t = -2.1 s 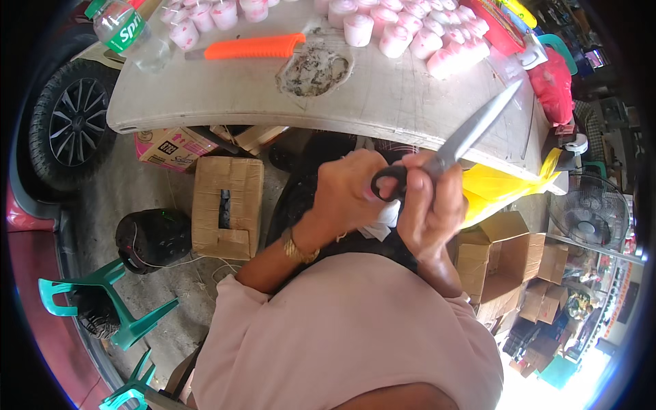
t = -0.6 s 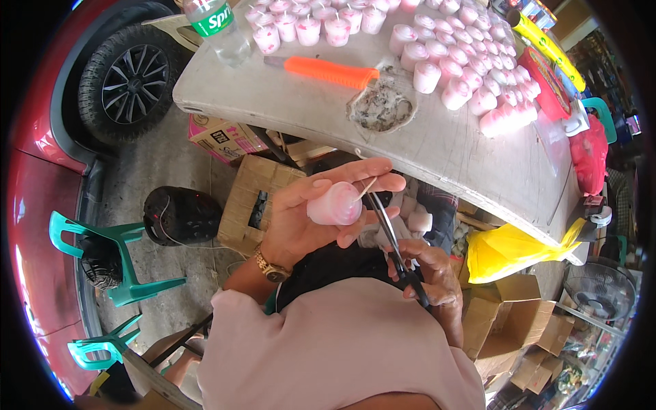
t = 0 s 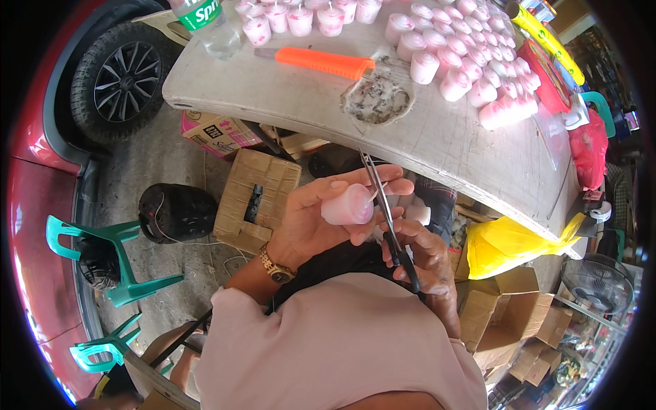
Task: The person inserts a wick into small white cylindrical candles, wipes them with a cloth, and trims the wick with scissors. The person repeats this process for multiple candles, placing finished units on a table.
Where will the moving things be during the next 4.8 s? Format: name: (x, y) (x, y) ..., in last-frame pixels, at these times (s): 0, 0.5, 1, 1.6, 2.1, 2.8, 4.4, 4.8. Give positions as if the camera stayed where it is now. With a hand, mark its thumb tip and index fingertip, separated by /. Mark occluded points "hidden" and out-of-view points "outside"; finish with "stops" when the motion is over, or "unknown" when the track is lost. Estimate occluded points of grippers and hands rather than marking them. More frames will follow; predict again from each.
black-handled scissors: (392, 231) (469, 165) (481, 139) stops
small pinkish-white candle: (347, 206) (355, 235) (371, 238) (385, 30) (360, 30) hidden hidden hidden
white wick string: (373, 195) (393, 181) (379, 175) (425, 215) (424, 214) (427, 216) (429, 221) (432, 220)
left hand: (338, 180)/(393, 168) (362, 224)/(388, 231) (388, 231)/(402, 243) (401, 4)/outside (341, 32)/(364, 18) outside (420, 218)/(432, 216) (424, 221)/(425, 215)
right hand: (384, 274)/(387, 225) (484, 200)/(490, 171) (406, 237)/(401, 219) (432, 225)/(441, 220) (429, 227)/(438, 222) (430, 220)/(438, 214) (433, 223)/(436, 236) (434, 221)/(430, 233)

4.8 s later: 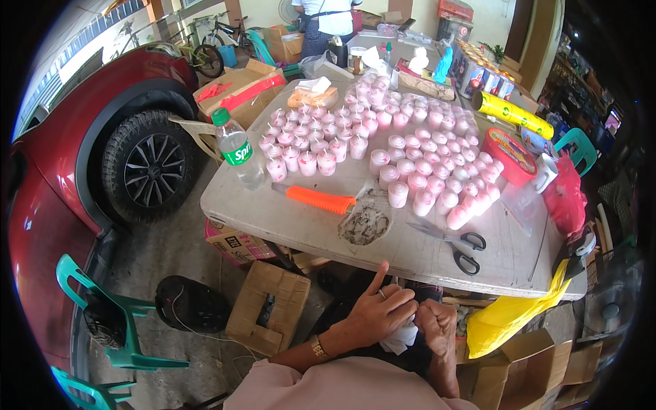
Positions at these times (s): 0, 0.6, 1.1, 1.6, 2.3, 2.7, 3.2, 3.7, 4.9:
white wick string: (415, 310) (412, 292) (415, 285) (414, 288) (412, 294) (421, 296) (410, 302) (410, 302) (315, 286)
left hand: (409, 311)/(408, 306) (403, 298)/(402, 295) (405, 292)/(407, 285) (406, 289)/(404, 285) (401, 302)/(405, 296) (391, 315)/(415, 296) (393, 299)/(403, 291) (388, 299)/(396, 292) (376, 291)/(386, 273)
right hand: (417, 310)/(416, 320) (412, 301)/(417, 295) (414, 293)/(419, 289) (416, 289)/(421, 284) (410, 298)/(417, 291) (420, 301)/(425, 295) (417, 310)/(426, 288) (425, 308)/(428, 301) (388, 320)/(387, 321)

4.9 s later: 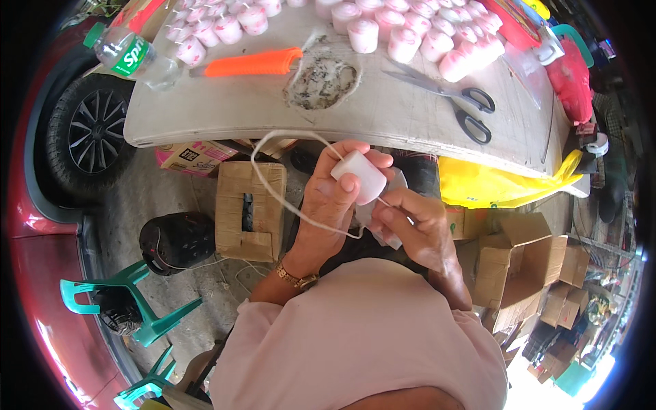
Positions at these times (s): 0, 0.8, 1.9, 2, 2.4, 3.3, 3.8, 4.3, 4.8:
small pinkish-white candle: (359, 176) (326, 189) hidden hidden hidden (381, 245) (382, 226) (382, 206) (363, 200)
white cloth: (383, 213) (383, 213) (437, 268) (430, 278) (428, 309) (485, 328) (484, 296) (465, 273) (437, 229)
white wick string: (269, 184) (390, 185) (410, 164) (408, 164) (411, 172) (429, 189) (423, 174) (433, 175) (429, 165)
left hand: (355, 178)/(365, 146) (344, 187)/(351, 181) (385, 198)/(394, 171) (386, 196)/(390, 171) (386, 223)/(386, 207) (412, 261)/(419, 230) (404, 237)/(410, 223) (407, 197)/(411, 196) (369, 155)/(375, 167)
right hand: (380, 212)/(378, 213) (483, 206)/(477, 193) (488, 288)/(469, 279) (482, 318)/(468, 308) (478, 373)/(469, 349) (523, 270)/(504, 266) (524, 258)/(505, 256) (446, 230)/(443, 230) (406, 222)/(402, 218)

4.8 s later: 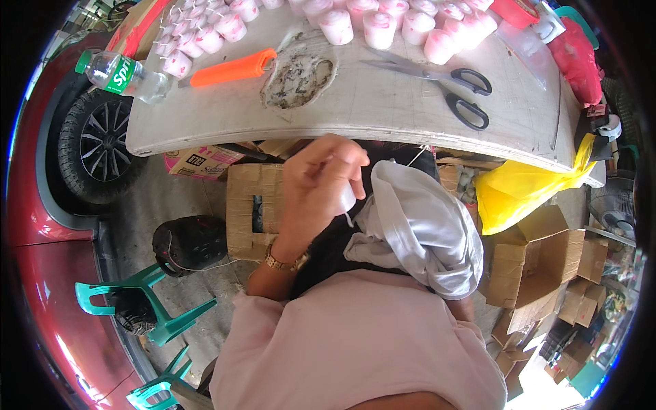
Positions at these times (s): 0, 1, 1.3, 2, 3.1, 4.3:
small pinkish-white candle: (344, 198) (374, 215) (382, 220) (367, 190) (365, 205) (357, 208)
white wick string: (415, 157) (348, 166) (365, 154) (373, 150) (383, 148) (389, 158)
left hand: (347, 150)/(356, 162) (425, 275)/(419, 229) (416, 254)/(380, 173) (394, 187)/(361, 141) (394, 200)/(389, 179) (386, 210)/(387, 182)
right hand: (402, 219)/(397, 216) (390, 218)/(385, 215) (395, 221)/(390, 217) (405, 235)/(401, 231) (394, 220)/(390, 216) (407, 229)/(404, 223)

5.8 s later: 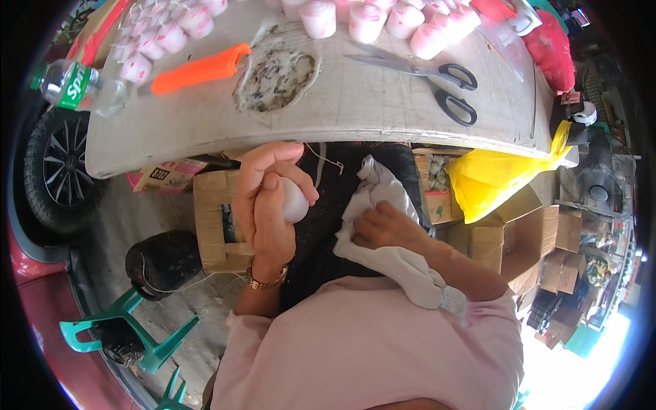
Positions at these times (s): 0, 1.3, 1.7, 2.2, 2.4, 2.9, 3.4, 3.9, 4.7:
black-handled scissors: (422, 72) (511, 128) (439, 186) (488, 237) (515, 222) (417, 184) (373, 252) (358, 234) (356, 226)
small pinkish-white candle: (291, 201) (347, 189) (362, 193) (367, 186) (368, 187) (337, 166) (261, 187) (281, 258) (289, 222)
white cloth: (387, 236) (369, 265) stops
white wick string: (323, 159) (295, 174) (293, 177) (292, 178) (291, 181) (289, 190) (288, 197) (269, 222) (309, 191)
left hand: (272, 178)/(292, 146) (374, 190)/(358, 179) (380, 182)/(364, 180) (381, 178)/(369, 178) (382, 179)/(367, 177) (356, 181)/(348, 145) (278, 190)/(261, 179) (287, 260)/(280, 242) (270, 212)/(337, 160)
right hand: (367, 245)/(360, 235) (482, 127)/(474, 114) (466, 190)/(449, 158) (468, 210)/(445, 171) (497, 216)/(456, 175) (414, 211)/(396, 171) (380, 273)/(349, 262) (366, 271)/(344, 245) (369, 282)/(340, 233)

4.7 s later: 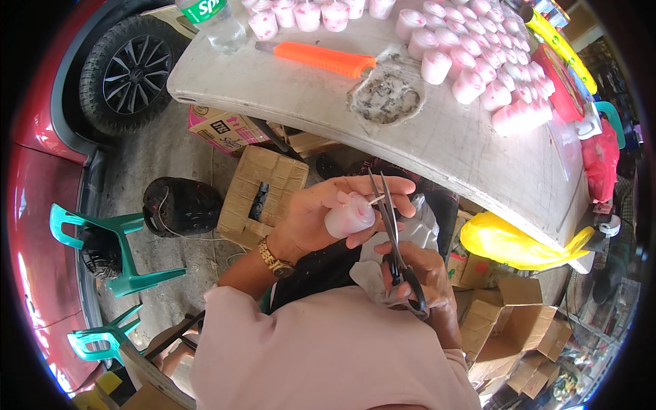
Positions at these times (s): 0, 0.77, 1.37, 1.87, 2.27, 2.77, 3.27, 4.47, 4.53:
black-handled scissors: (395, 246) (519, 197) (520, 174) stops
small pinkish-white candle: (350, 217) (381, 236) (425, 215) hidden hidden hidden hidden hidden hidden
white cloth: (402, 246) (402, 246) (402, 246) (402, 246) (402, 246) (408, 259) (406, 267) (388, 274) (388, 273)
white wick string: (376, 200) (377, 191) (435, 210) (489, 297) (475, 309) (447, 320) (429, 325) hidden hidden
left hand: (343, 201)/(405, 186) (388, 238)/(407, 238) (439, 215)/(456, 215) outside outside outside (457, 156)/(482, 140) (427, 225)/(473, 202) (428, 224)/(476, 201)
right hand: (391, 295)/(378, 247) (537, 211)/(537, 186) (444, 221)/(444, 205) (515, 294)/(512, 287) (530, 344)/(534, 336) (417, 242)/(418, 239) (417, 274)/(416, 275) (387, 233)/(386, 234) (387, 232)/(386, 232)

